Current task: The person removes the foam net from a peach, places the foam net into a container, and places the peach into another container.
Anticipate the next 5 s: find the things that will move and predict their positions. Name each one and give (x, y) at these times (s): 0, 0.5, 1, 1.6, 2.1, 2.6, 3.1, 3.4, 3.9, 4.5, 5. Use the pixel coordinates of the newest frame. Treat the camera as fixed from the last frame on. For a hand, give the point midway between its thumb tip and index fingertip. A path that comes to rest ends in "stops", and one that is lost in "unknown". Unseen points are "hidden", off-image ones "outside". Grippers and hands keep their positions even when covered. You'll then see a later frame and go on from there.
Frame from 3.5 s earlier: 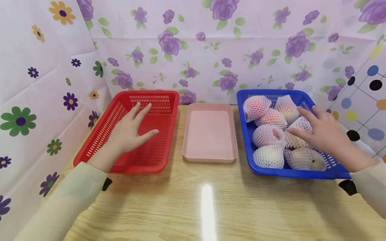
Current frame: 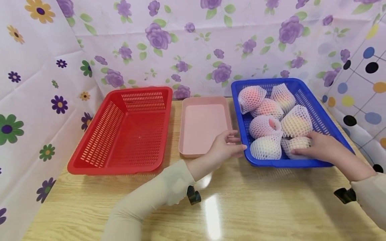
yellow-pink peach: (300, 147) (300, 146) (300, 146) (303, 145) (305, 145) (306, 145) (304, 145) (305, 145) (306, 144) (312, 142) (314, 137)
white foam net: (297, 147) (296, 146) (296, 146) (299, 145) (302, 145) (302, 145) (301, 145) (302, 145) (303, 144) (307, 141) (310, 136)
right hand: (294, 143) (293, 145) (294, 146) (297, 141) (300, 140) (299, 140) (297, 140) (296, 139) (298, 139) (304, 137) (306, 131)

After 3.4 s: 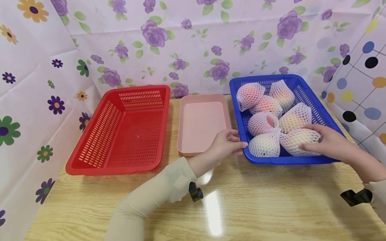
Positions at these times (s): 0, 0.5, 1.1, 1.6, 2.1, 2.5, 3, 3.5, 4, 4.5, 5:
yellow-pink peach: (303, 142) (305, 141) (311, 139) (313, 134) (308, 122) (292, 116) (263, 122) (240, 135) (230, 143) (228, 151) (228, 150)
white foam net: (300, 142) (302, 141) (306, 138) (309, 133) (304, 122) (288, 116) (260, 122) (238, 135) (228, 144) (225, 151) (224, 150)
left hand: (240, 138) (240, 138) (240, 139) (240, 139) (239, 139) (233, 136) (227, 127) (224, 136) (215, 147) (209, 153) (193, 146)
right hand: (295, 137) (297, 136) (303, 134) (304, 128) (302, 117) (288, 111) (259, 116) (238, 128) (228, 142) (225, 151) (227, 149)

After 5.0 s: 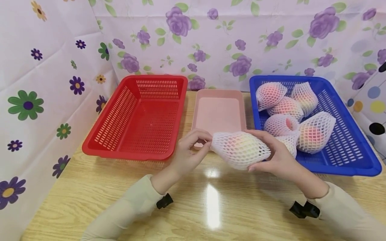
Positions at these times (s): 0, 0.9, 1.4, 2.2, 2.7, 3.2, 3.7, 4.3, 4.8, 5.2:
yellow-pink peach: (244, 150) (235, 152) (232, 150) (221, 143) (193, 130) (157, 119) (130, 117) (126, 131) (124, 134) (127, 136)
white foam net: (241, 149) (237, 151) (237, 150) (231, 146) (224, 134) (219, 109) (215, 90) (215, 101) (211, 112) (213, 116)
left hand: (209, 142) (216, 149) (216, 148) (206, 141) (185, 128) (153, 116) (129, 114) (126, 127) (126, 130) (127, 131)
right hand: (243, 149) (243, 150) (244, 151) (240, 145) (236, 129) (228, 106) (225, 92) (224, 100) (223, 111) (224, 114)

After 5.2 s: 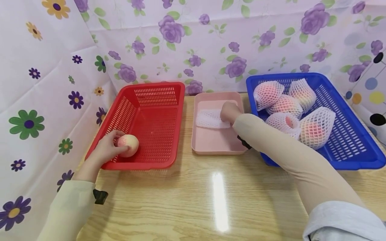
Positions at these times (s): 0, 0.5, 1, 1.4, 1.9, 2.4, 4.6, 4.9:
left hand: (128, 140) (128, 140) (129, 132) (152, 127) (187, 122) (217, 114) (257, 142) (257, 143)
right hand: (223, 116) (221, 117) (218, 110) (221, 95) (243, 80) (273, 71) unknown

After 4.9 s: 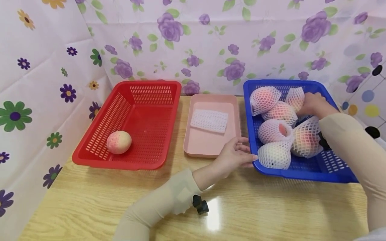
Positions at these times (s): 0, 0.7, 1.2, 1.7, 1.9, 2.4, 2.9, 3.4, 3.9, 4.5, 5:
yellow-pink peach: (297, 101) (296, 101) (296, 102) (298, 101) (299, 101) (305, 100) (308, 98) (305, 98) (293, 102) (272, 113) (259, 125)
white foam net: (295, 99) (294, 99) (294, 100) (296, 99) (297, 99) (304, 98) (307, 96) (304, 95) (292, 99) (271, 109) (257, 121)
left hand: (250, 148) (250, 148) (250, 149) (250, 149) (250, 149) (250, 148) (250, 148) (250, 148) (250, 148) (242, 136) (233, 123)
right hand: (295, 107) (294, 105) (294, 107) (295, 105) (296, 104) (302, 100) (301, 98) (297, 98) (286, 100) (269, 110) (254, 118)

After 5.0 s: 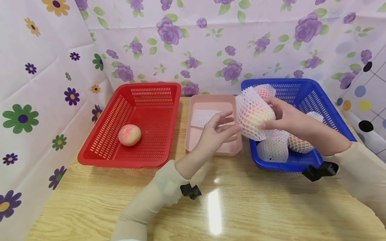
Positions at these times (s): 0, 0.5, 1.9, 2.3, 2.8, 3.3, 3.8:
yellow-pink peach: (256, 118) (245, 128) (229, 131) (232, 133) (235, 135) (237, 137) (235, 140)
white foam net: (255, 115) (242, 125) (226, 128) (228, 130) (231, 133) (233, 135) (231, 139)
left hand: (233, 119) (232, 124) (218, 127) (219, 128) (207, 122) (203, 127) (203, 133)
right hand: (252, 114) (241, 121) (225, 127) (228, 131) (232, 132) (234, 134) (232, 135)

